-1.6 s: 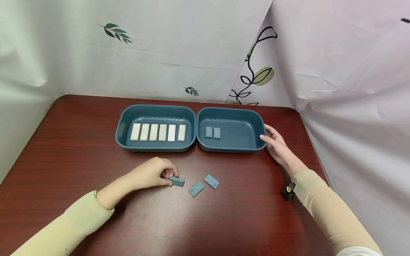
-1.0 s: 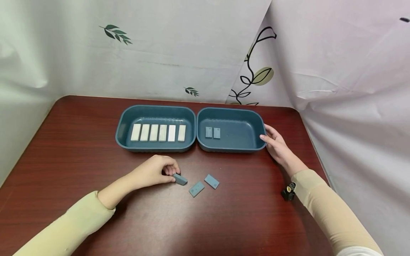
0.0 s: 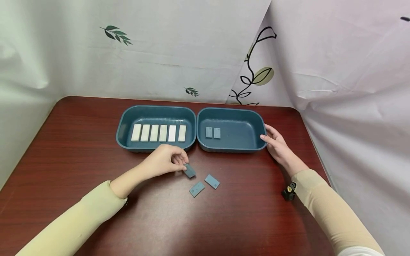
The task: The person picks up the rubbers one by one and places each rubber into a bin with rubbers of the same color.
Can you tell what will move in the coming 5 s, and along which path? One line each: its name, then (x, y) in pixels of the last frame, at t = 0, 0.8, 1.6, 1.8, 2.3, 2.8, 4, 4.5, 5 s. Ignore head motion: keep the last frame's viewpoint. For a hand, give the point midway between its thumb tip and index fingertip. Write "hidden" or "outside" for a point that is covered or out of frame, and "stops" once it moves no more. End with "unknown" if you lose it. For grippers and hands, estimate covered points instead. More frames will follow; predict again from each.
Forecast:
blue-gray rectangular rubber: (189, 171) (201, 153) (212, 139) (214, 136) (218, 132) (223, 133) stops
left hand: (183, 167) (197, 149) (210, 133) (212, 130) (218, 127) (223, 128) stops

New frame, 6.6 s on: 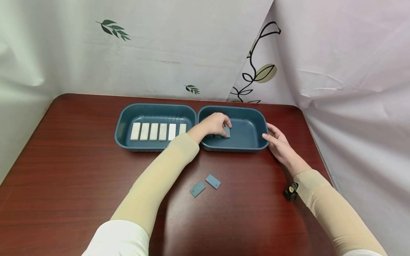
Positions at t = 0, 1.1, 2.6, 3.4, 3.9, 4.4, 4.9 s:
left hand: (227, 132) (231, 126) (211, 141) (207, 164) (200, 176) (196, 183) (196, 190)

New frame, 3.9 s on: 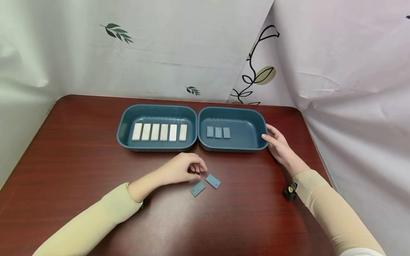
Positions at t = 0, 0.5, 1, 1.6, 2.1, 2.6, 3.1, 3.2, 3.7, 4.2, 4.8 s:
blue-gray rectangular rubber: (197, 189) (197, 189) (197, 189) (198, 189) (197, 188) (196, 187) (197, 184) (198, 183) (204, 174) (214, 162) (222, 148)
left hand: (200, 176) (196, 183) (196, 189) (195, 190) (194, 188) (196, 186) (197, 183) (197, 182) (203, 174) (215, 162) (222, 145)

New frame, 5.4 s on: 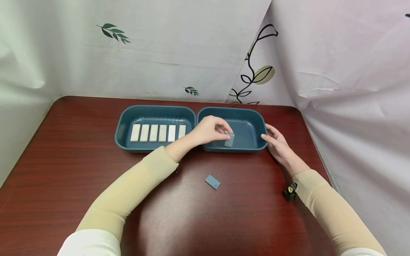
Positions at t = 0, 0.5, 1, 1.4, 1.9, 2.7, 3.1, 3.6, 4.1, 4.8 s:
blue-gray rectangular rubber: (229, 140) (234, 135) stops
left hand: (229, 136) (233, 131) (235, 126) (234, 126) stops

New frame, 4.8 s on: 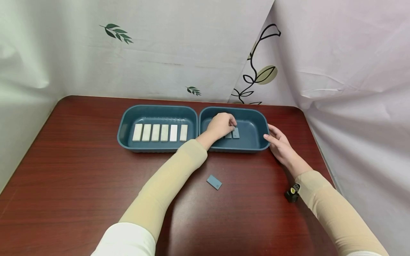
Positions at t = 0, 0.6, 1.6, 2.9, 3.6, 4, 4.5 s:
left hand: (233, 126) (235, 120) (231, 129) (221, 159) (215, 173) (212, 176) (210, 182)

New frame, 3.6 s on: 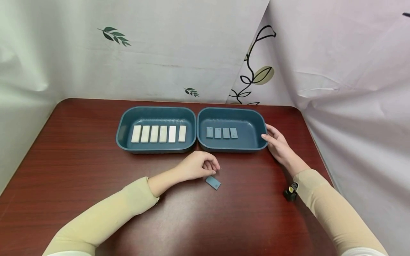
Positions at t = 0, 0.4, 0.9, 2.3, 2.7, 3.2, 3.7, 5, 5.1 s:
blue-gray rectangular rubber: (213, 183) (213, 183) (214, 182) (212, 182) (212, 182) (214, 181) (215, 176) (240, 147) (240, 145)
left hand: (214, 173) (210, 177) (209, 182) (207, 184) (206, 183) (209, 181) (212, 175) (242, 142) (242, 139)

